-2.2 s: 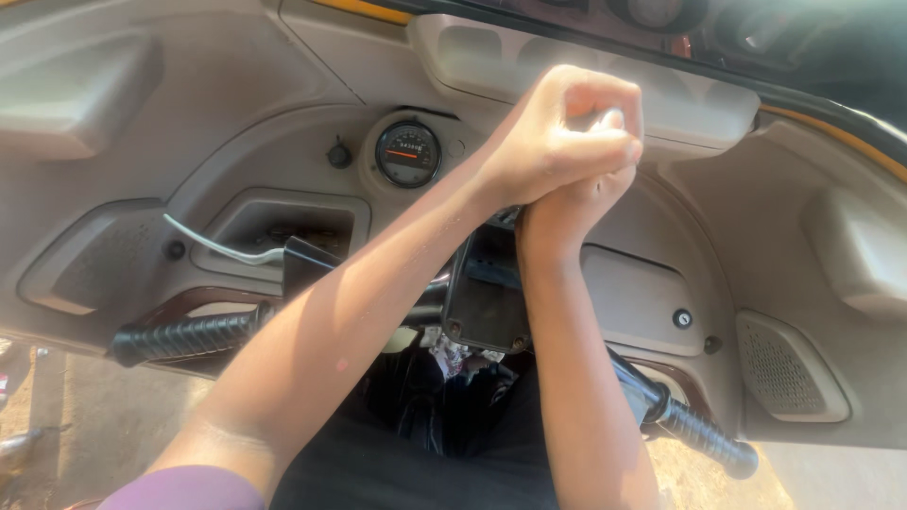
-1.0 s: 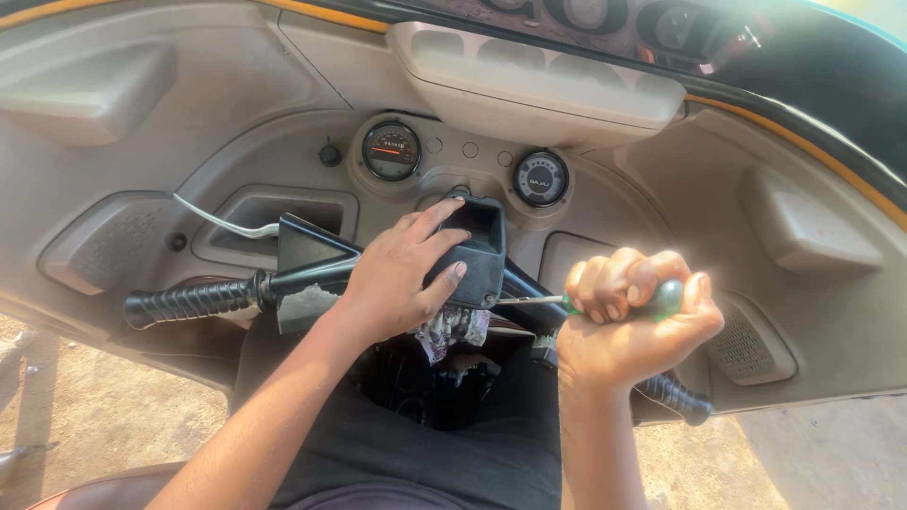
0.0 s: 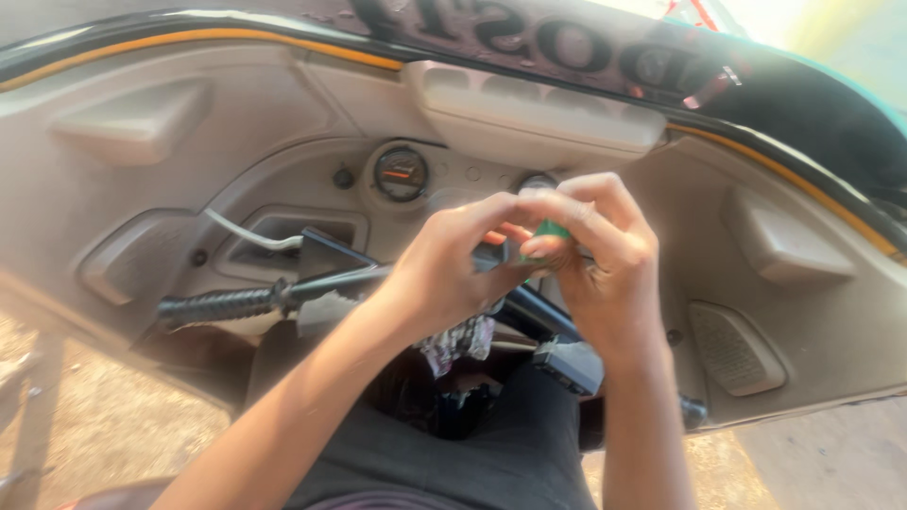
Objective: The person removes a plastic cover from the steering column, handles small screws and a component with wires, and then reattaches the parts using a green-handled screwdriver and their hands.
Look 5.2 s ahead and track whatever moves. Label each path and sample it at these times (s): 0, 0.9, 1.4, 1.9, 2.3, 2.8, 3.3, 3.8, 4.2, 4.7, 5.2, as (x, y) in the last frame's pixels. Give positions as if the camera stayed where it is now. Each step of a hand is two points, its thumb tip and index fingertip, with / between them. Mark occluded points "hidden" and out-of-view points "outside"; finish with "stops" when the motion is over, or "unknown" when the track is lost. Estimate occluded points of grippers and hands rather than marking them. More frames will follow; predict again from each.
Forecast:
green-handled screwdriver: (546, 241) (524, 241) (541, 220) (539, 255) (540, 247) (529, 256) (544, 246) (543, 249) (510, 263) (509, 269) (517, 226)
left hand: (536, 269)/(544, 213) (548, 258)/(558, 220) (531, 256)/(546, 222) (540, 272)/(561, 241) (539, 276)/(546, 186) (521, 265)/(544, 174) (536, 264)/(542, 233) (530, 255)/(541, 241) (495, 270)/(511, 254) (452, 237)/(485, 198) (453, 138)/(503, 93)
right hand: (530, 235)/(526, 192) (527, 248)/(546, 186) (501, 201)/(547, 189) (541, 243)/(557, 208) (519, 243)/(583, 246) (548, 234)/(537, 212) (519, 255)/(550, 202) (627, 138)/(572, 224) (530, 194)/(504, 248) (488, 158)/(484, 217) (538, 127)/(504, 148)

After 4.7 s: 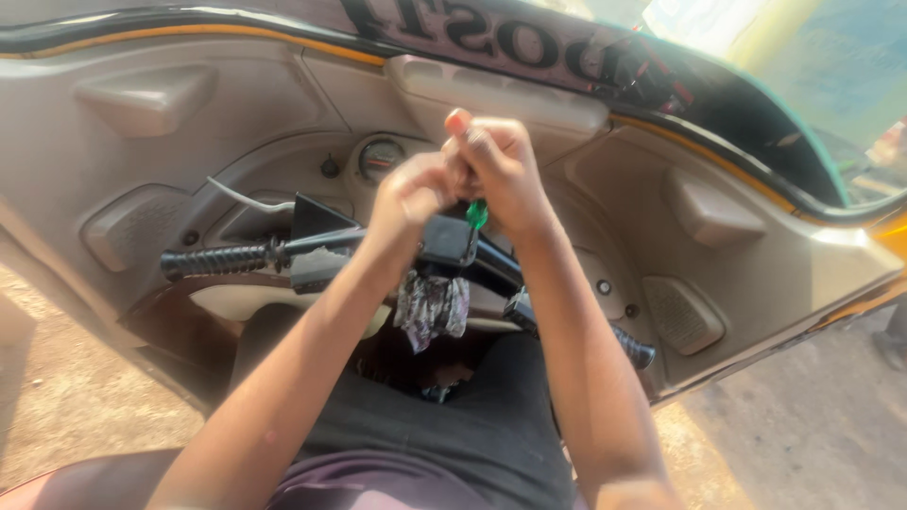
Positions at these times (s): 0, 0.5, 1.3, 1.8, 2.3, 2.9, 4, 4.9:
green-handled screwdriver: (478, 210) (484, 181) (499, 204) (493, 194) (506, 211) (498, 208) (497, 206) (491, 214)
left hand: (436, 200)/(462, 171) (438, 105)/(471, 75) (506, 221)/(508, 204) (495, 215)/(499, 194) (499, 223)/(516, 207) (490, 204)/(511, 204) (477, 202)/(482, 238) (479, 200)/(483, 239)
right hand: (462, 123)/(459, 172) (497, 104)/(475, 124) (498, 135)/(490, 169) (524, 87)/(506, 161) (564, 132)/(536, 167) (520, 107)/(528, 166) (522, 104)/(505, 154) (540, 103)/(526, 161)

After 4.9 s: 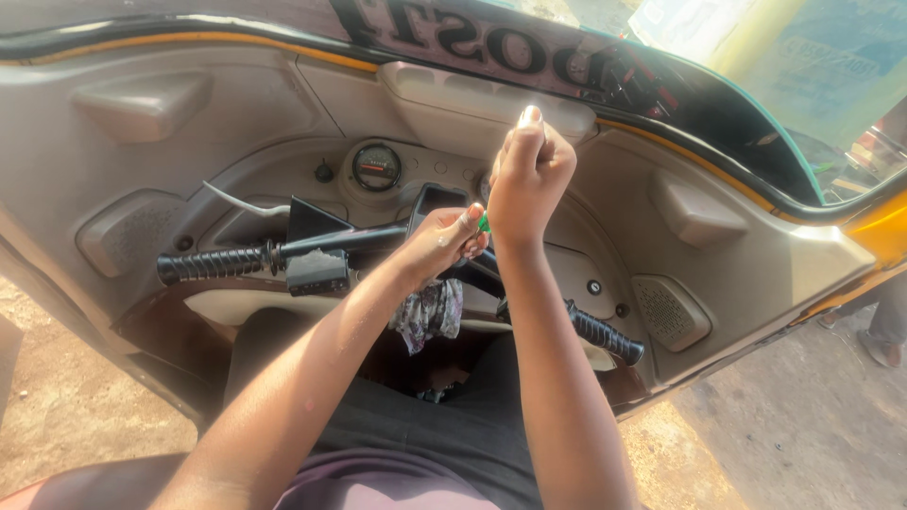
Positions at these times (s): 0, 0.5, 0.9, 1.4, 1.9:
green-handled screwdriver: (486, 221) (422, 188) (377, 191) (407, 189) (426, 190)
left hand: (474, 207)/(478, 245) (417, 214)/(433, 210) (405, 223)/(403, 214) (410, 229)/(418, 220) (417, 235)/(425, 227)
right hand: (532, 117)/(519, 171) (509, 178)/(494, 169) (480, 222)/(467, 223) (479, 226)/(466, 226) (439, 74)/(412, 27)

